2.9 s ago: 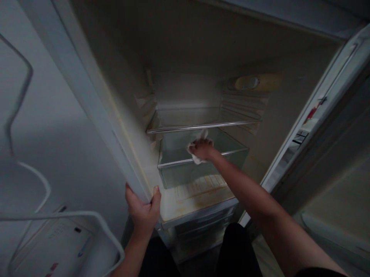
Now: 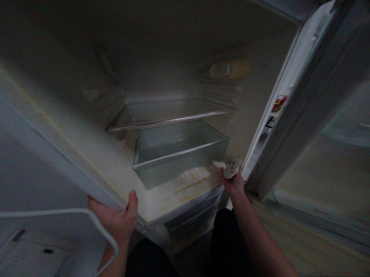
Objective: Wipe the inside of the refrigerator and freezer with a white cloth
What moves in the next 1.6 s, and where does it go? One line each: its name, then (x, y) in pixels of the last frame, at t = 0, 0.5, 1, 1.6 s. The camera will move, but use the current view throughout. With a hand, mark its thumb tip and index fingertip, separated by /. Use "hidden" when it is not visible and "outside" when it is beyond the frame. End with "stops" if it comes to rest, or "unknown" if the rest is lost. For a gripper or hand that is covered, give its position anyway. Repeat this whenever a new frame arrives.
white cloth: (230, 168) (219, 184) (205, 205) hidden
clear green crisper drawer: (180, 156) (184, 167) (188, 180) hidden
left hand: (139, 191)/(107, 184) (139, 192)/(104, 184) (132, 210)/(108, 192) (129, 224)/(121, 204)

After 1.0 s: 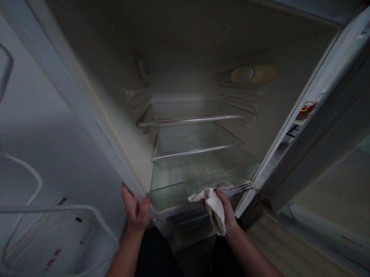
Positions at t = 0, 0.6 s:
left hand: (148, 195)/(131, 177) (144, 208)/(139, 189)

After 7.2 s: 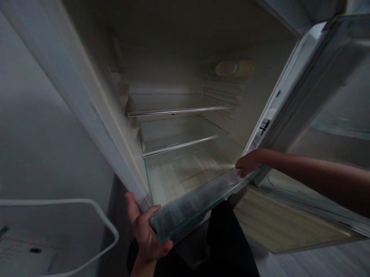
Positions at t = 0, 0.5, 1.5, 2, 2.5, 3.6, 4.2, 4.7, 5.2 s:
white cloth: (203, 176) (214, 160) (191, 188) (161, 224) (188, 221) (223, 171) (168, 179) (189, 173) (176, 173)
clear green crisper drawer: (194, 189) (197, 185) (196, 190) (199, 186) (199, 174) (198, 164) (194, 156) (193, 154) (190, 149)
left hand: (173, 243)/(160, 208) (172, 246)/(159, 210) (172, 245)/(162, 213) (171, 247)/(163, 212) (167, 242)/(160, 213) (161, 197)/(135, 194) (152, 199)/(137, 197) stops

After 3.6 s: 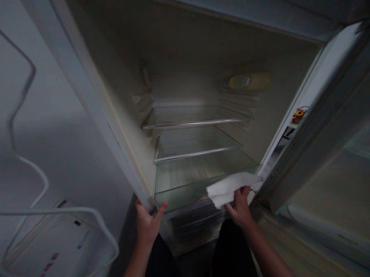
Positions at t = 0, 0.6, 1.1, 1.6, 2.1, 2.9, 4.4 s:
white cloth: (231, 187) (175, 184) (196, 182) (184, 180) (171, 178) (227, 165) (219, 180)
clear green crisper drawer: (202, 175) (200, 166) (201, 164) (198, 159) (196, 154) stops
left hand: (165, 201)/(145, 193) (158, 201)/(146, 196) (158, 201)/(145, 198) (159, 200)/(146, 198) (159, 201)/(147, 197) (158, 202)/(145, 199) (157, 202)/(142, 205)
right hand: (224, 199)/(229, 190) (166, 203)/(164, 195) (190, 191)/(195, 186) unknown

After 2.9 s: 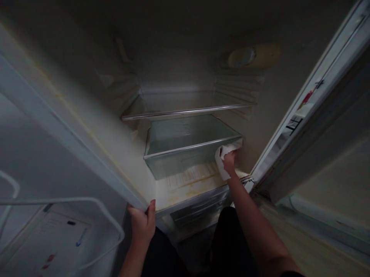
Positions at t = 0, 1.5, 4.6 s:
white cloth: (225, 156) (218, 172) outside
left hand: (153, 200)/(139, 198) (152, 200)/(136, 204) (356, 255)/(321, 211)
right hand: (213, 161)/(219, 158) (217, 172)/(218, 166) outside

